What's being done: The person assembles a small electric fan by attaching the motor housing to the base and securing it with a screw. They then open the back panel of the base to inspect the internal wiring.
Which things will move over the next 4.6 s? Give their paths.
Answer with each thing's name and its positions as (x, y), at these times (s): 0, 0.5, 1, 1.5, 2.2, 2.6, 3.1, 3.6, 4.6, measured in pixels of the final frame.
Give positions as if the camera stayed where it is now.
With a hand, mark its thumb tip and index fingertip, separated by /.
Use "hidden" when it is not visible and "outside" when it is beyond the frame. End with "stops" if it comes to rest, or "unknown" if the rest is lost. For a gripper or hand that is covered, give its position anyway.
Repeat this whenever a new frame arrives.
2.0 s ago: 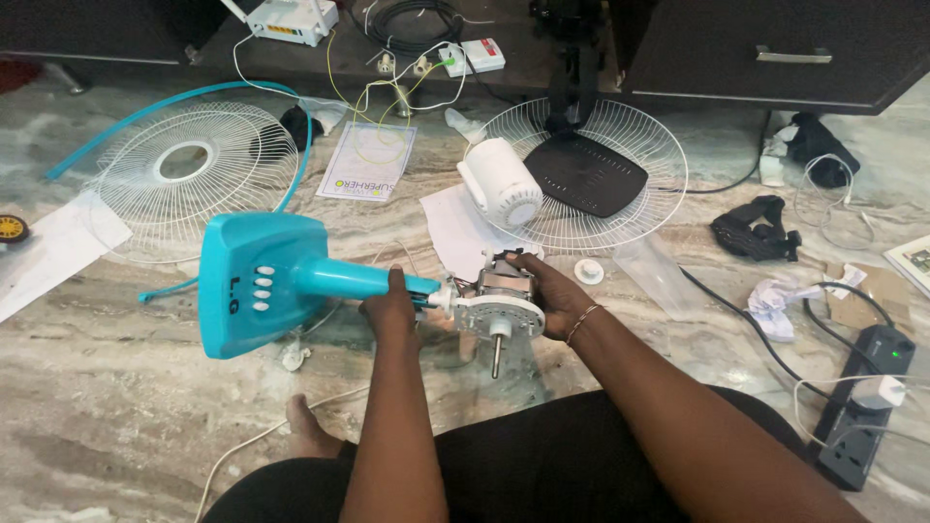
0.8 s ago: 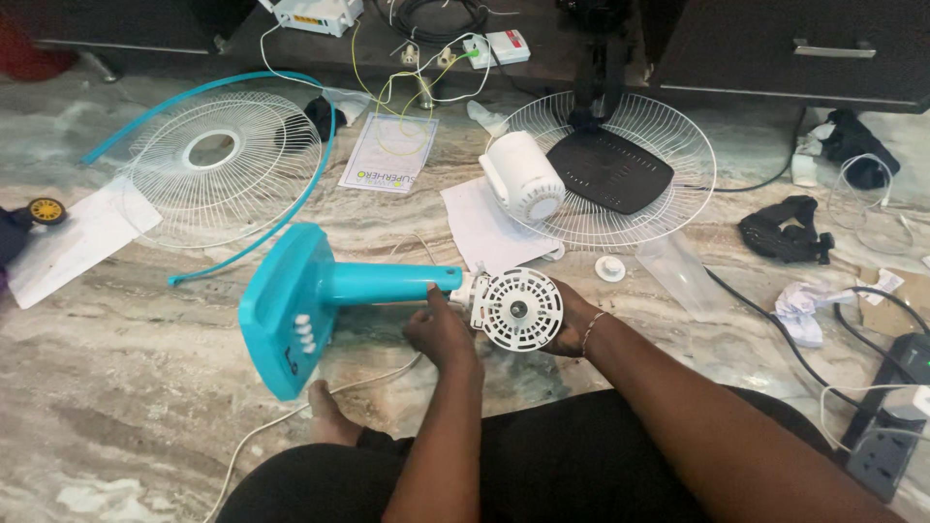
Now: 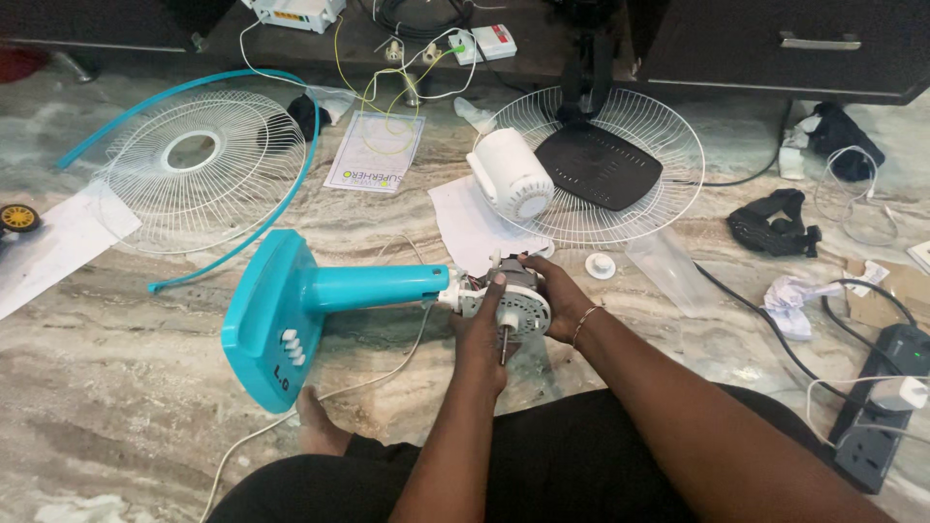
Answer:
white plastic motor cover: (510, 174) (510, 174) (510, 174) (500, 161) (556, 163) (574, 173) (519, 204) (463, 225) (489, 187)
left hand: (500, 280)/(471, 298) (480, 289)/(454, 294) (473, 287)/(456, 285) (468, 285)/(451, 283) (470, 283)/(456, 280) (467, 285)/(463, 282) (467, 287)/(458, 289) (469, 289)/(465, 284) (455, 294)/(452, 291)
right hand: (522, 257)/(506, 271) (514, 254)/(530, 313) (509, 200)/(566, 147) (494, 195)/(558, 159) (611, 161)/(582, 162) (630, 163)/(599, 165) (569, 258)/(565, 198) (499, 225)/(535, 194) (510, 226)/(515, 162)

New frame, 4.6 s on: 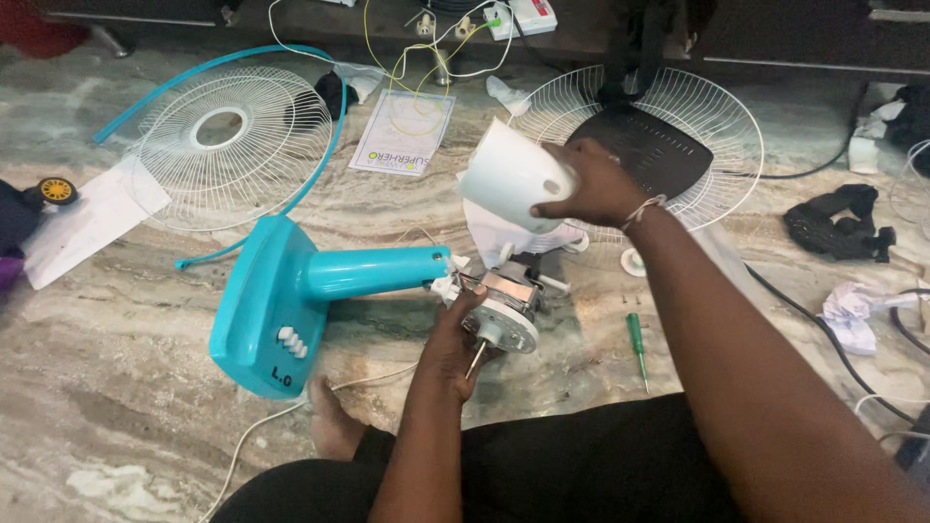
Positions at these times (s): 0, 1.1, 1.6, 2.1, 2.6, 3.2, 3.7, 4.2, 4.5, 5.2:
white plastic motor cover: (517, 177) (548, 255) (540, 271) (532, 256) (521, 253) (510, 251) (519, 249) (515, 259) stops
left hand: (477, 292)/(474, 286) (467, 288)/(473, 284) (472, 290)/(478, 290) (461, 283)/(475, 285) (454, 280)/(469, 280) (450, 274)/(466, 279) (461, 283)/(471, 274) (425, 268)/(459, 277) (448, 278)/(469, 281) (441, 273)/(460, 280)
right hand: (538, 219)/(546, 149) (596, 250)/(561, 200) (533, 225)/(549, 237) (547, 227)/(542, 211) (546, 228)/(536, 199) (547, 234)/(530, 187) (563, 231)/(541, 189) (560, 241)/(540, 204) (544, 216)/(538, 233) (554, 211)/(541, 220)

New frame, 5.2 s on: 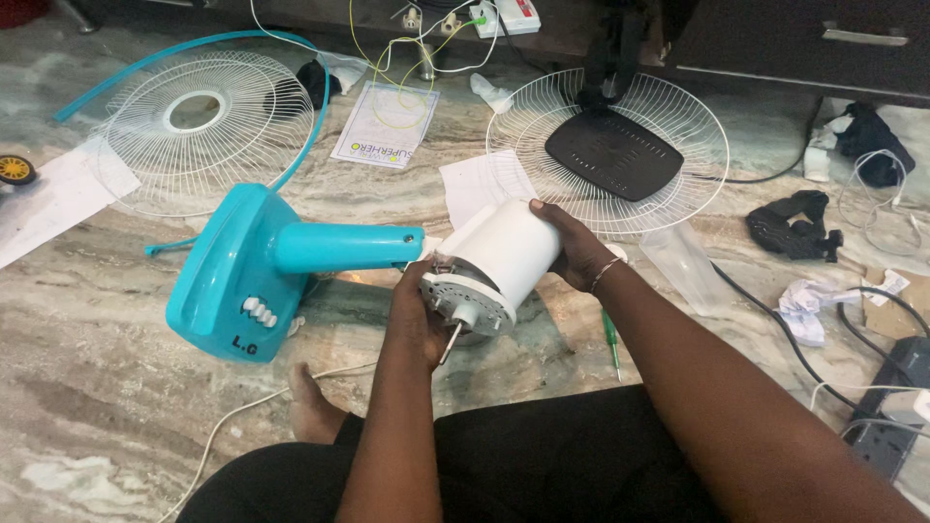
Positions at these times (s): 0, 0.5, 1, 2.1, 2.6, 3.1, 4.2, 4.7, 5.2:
teal fan base with motor: (323, 247) (324, 246) (324, 249) (348, 219) (380, 202) (379, 199) (392, 189) (403, 185) (405, 191)
white plastic motor cover: (500, 254) (490, 255) (488, 257) (513, 287) (497, 309) (490, 320) (482, 316) (489, 311) (499, 315)
left hand: (426, 259)/(444, 268) (405, 248)/(450, 248) (424, 249)/(434, 265) (454, 262)/(453, 263) (472, 260)/(434, 266) (434, 255)/(437, 252) (439, 229)/(454, 238) (440, 248)/(445, 260) (472, 263)/(459, 271)
right hand: (537, 203)/(524, 214) (523, 201)/(513, 215) (517, 206)/(509, 209) (522, 247)/(509, 266) (498, 270)/(490, 290) (482, 251)/(485, 243) (487, 248)/(486, 253) (488, 237)/(490, 245) (492, 237)/(492, 244)

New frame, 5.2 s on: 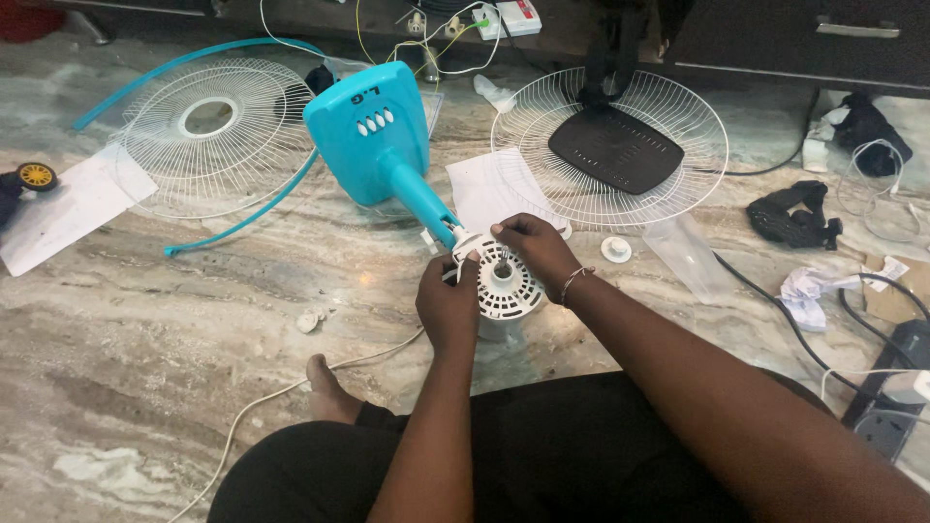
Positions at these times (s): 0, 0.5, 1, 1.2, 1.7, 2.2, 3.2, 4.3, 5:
left hand: (475, 255)/(462, 263) (448, 253)/(456, 257) (463, 252)/(455, 255) (467, 252)/(455, 251) (467, 255)/(459, 252) (460, 253)/(448, 255) (486, 315)/(455, 250) (455, 257)/(453, 265) (452, 254)/(455, 263)
right hand: (494, 230)/(494, 237) (504, 226)/(490, 231) (495, 230)/(485, 236) (495, 234)/(488, 240) (491, 239)/(487, 241) (512, 276)/(494, 256) (514, 283)/(503, 257) (497, 242)/(495, 250) (490, 225)/(493, 250)

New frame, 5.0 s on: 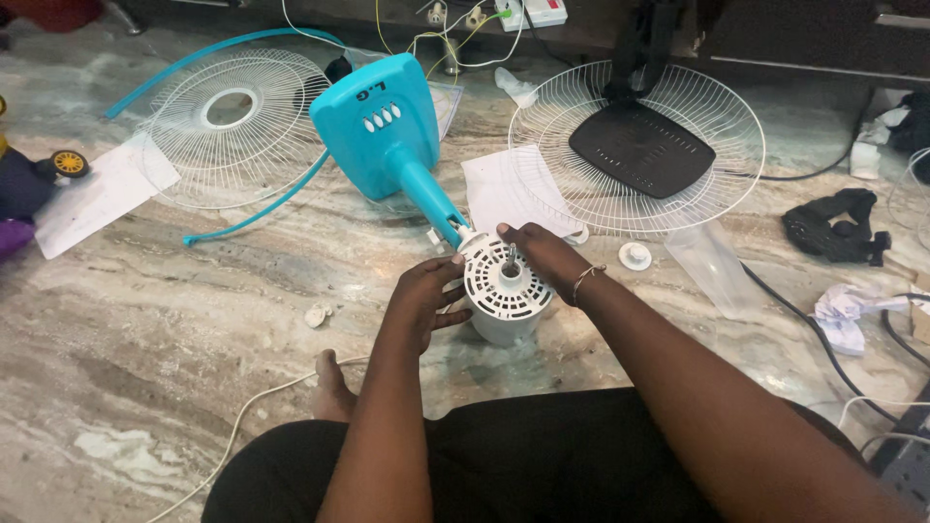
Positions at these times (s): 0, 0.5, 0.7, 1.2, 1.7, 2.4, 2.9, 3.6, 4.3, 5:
bolt with white knob: (433, 237) (429, 240) (427, 254) (433, 250) stops
left hand: (462, 257)/(467, 264) (437, 243)/(428, 229) (441, 253)/(432, 238) (422, 243)/(429, 247) (447, 259)/(436, 245) (446, 254)/(445, 240) (445, 250)/(436, 244) (442, 257)/(434, 242) (435, 247)/(440, 233) (419, 244)/(428, 259)
right hand: (503, 226)/(507, 252) (494, 227)/(504, 253) (493, 226)/(505, 254) (493, 205)/(500, 250) (464, 216)/(466, 245) (460, 215)/(462, 244) stops

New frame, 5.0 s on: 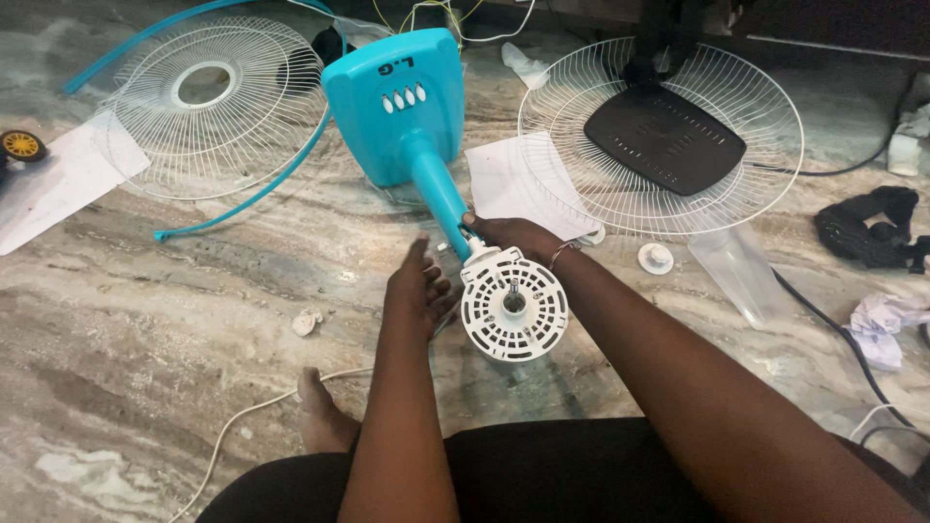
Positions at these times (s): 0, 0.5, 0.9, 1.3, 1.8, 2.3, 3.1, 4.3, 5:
teal fan base with motor: (432, 174) (432, 175) (440, 173) (449, 168) (452, 173) (456, 169) (442, 170) stops
green screwdriver: hidden hidden hidden hidden hidden hidden hidden (640, 343) (528, 211)
left hand: (425, 245)/(433, 260) (440, 238)/(447, 246) (447, 247)/(435, 236) (447, 246)/(441, 235) (456, 254)/(449, 240) (453, 251)/(446, 243) (450, 238)/(432, 242) (472, 236)/(449, 252) (473, 239)/(443, 248)
right hand: (465, 218)/(463, 245) (466, 218)/(466, 246) (472, 218)/(466, 245) (476, 226)/(467, 221) (479, 226)/(473, 213) (482, 223)/(471, 213) (474, 225)/(485, 240) (623, 318)/(653, 316) (554, 207)/(541, 209)

